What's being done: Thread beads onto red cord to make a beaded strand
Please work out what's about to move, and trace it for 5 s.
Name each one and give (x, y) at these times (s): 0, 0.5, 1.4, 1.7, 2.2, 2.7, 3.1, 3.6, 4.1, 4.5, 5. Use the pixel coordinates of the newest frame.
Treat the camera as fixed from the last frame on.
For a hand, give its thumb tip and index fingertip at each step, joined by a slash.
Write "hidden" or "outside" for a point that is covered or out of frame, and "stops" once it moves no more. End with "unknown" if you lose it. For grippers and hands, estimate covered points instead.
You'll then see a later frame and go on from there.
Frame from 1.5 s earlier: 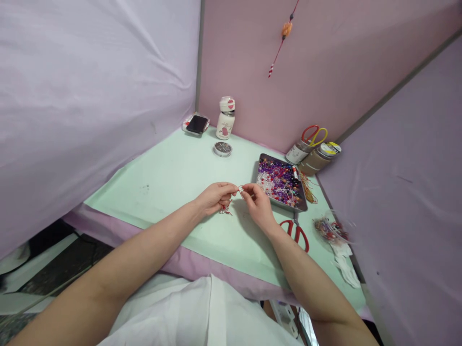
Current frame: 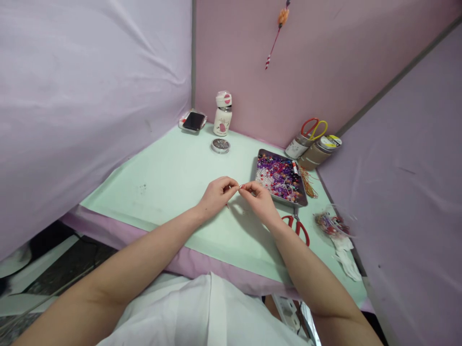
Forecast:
red cord beaded strand: (239, 188) (240, 191) (227, 209) (225, 215) (223, 217) (225, 210) (225, 210) (224, 210) (234, 192) (233, 193) (229, 198)
left hand: (237, 188)/(239, 190) (239, 189)/(240, 192) (244, 196)/(241, 200) (245, 203)/(240, 205) (244, 203)/(240, 205) (240, 190)/(238, 191) (238, 189)/(233, 190) (240, 189)/(236, 184) (233, 196)/(237, 182) (234, 198)/(239, 179) (238, 187)/(233, 177)

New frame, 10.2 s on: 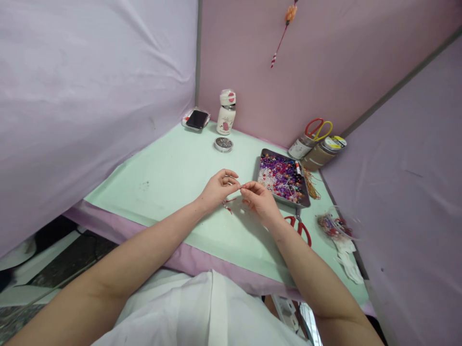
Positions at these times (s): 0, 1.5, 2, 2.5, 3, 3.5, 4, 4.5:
red cord beaded strand: (229, 202) (231, 200) (230, 201) (239, 190) (238, 193) (240, 189) (235, 195) (229, 199)
right hand: (241, 189)/(245, 189) (245, 188)/(248, 190) (244, 187)/(248, 191) (243, 190)/(247, 191) (242, 191)/(244, 198) (243, 190)/(242, 195) (243, 188)/(244, 193) (246, 185)/(246, 187)

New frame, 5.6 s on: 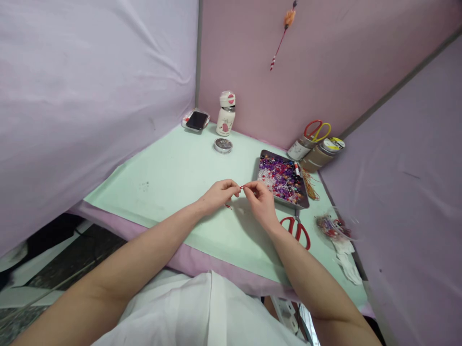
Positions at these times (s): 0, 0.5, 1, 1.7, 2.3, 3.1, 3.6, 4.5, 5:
red cord beaded strand: (232, 199) (231, 199) (231, 199) (232, 200) (225, 196) (237, 193) (241, 187) (218, 185) (161, 134)
left hand: (240, 189)/(239, 193) (242, 189)/(241, 191) (242, 187)/(242, 190) (243, 188)/(242, 190) (225, 166)/(232, 176) (240, 180)/(242, 187) (244, 186)/(244, 191) (222, 152)/(223, 157) (171, 134)/(167, 134)
right hand: (246, 187)/(245, 190) (246, 188)/(245, 189) (246, 188)/(245, 189) (248, 187)/(246, 189) (242, 191)/(236, 183) (250, 183)/(247, 184) (255, 181)/(252, 182) (230, 200)/(227, 204) (229, 202)/(226, 204)

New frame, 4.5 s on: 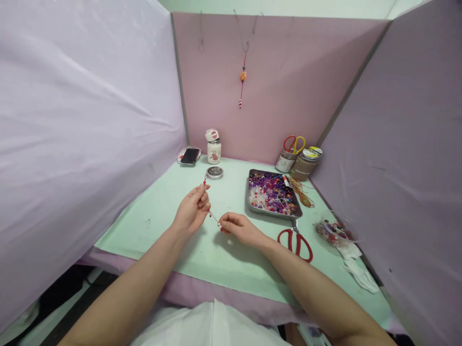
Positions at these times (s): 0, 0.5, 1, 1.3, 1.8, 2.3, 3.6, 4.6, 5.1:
red cord beaded strand: (210, 211) (160, 175) (160, 185) stops
left hand: (206, 183)/(209, 187) (167, 175)/(164, 175) (204, 193)/(204, 190) (207, 199)/(205, 197) (200, 197)/(202, 199) (200, 196)/(202, 198) (220, 178)/(216, 170) (209, 178)/(219, 172) (206, 177)/(216, 173)
right hand: (221, 223)/(220, 228) (223, 225)/(221, 228) (222, 227)/(221, 232) (222, 227)/(221, 233) (245, 191)/(242, 191) (225, 191)/(227, 184) (235, 192)/(236, 192) (226, 211)/(225, 213) (212, 230)/(213, 233)

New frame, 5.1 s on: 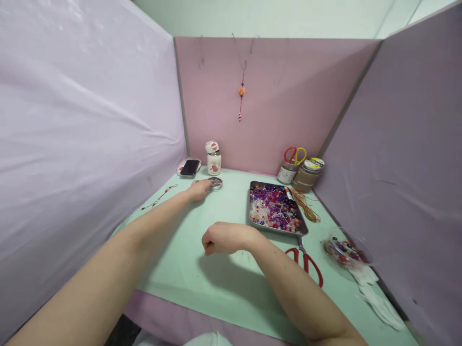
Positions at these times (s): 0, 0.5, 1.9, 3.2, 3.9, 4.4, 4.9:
right hand: (211, 251)/(211, 254) (227, 226)/(226, 233) (215, 204)/(213, 202) (215, 205)/(220, 202) stops

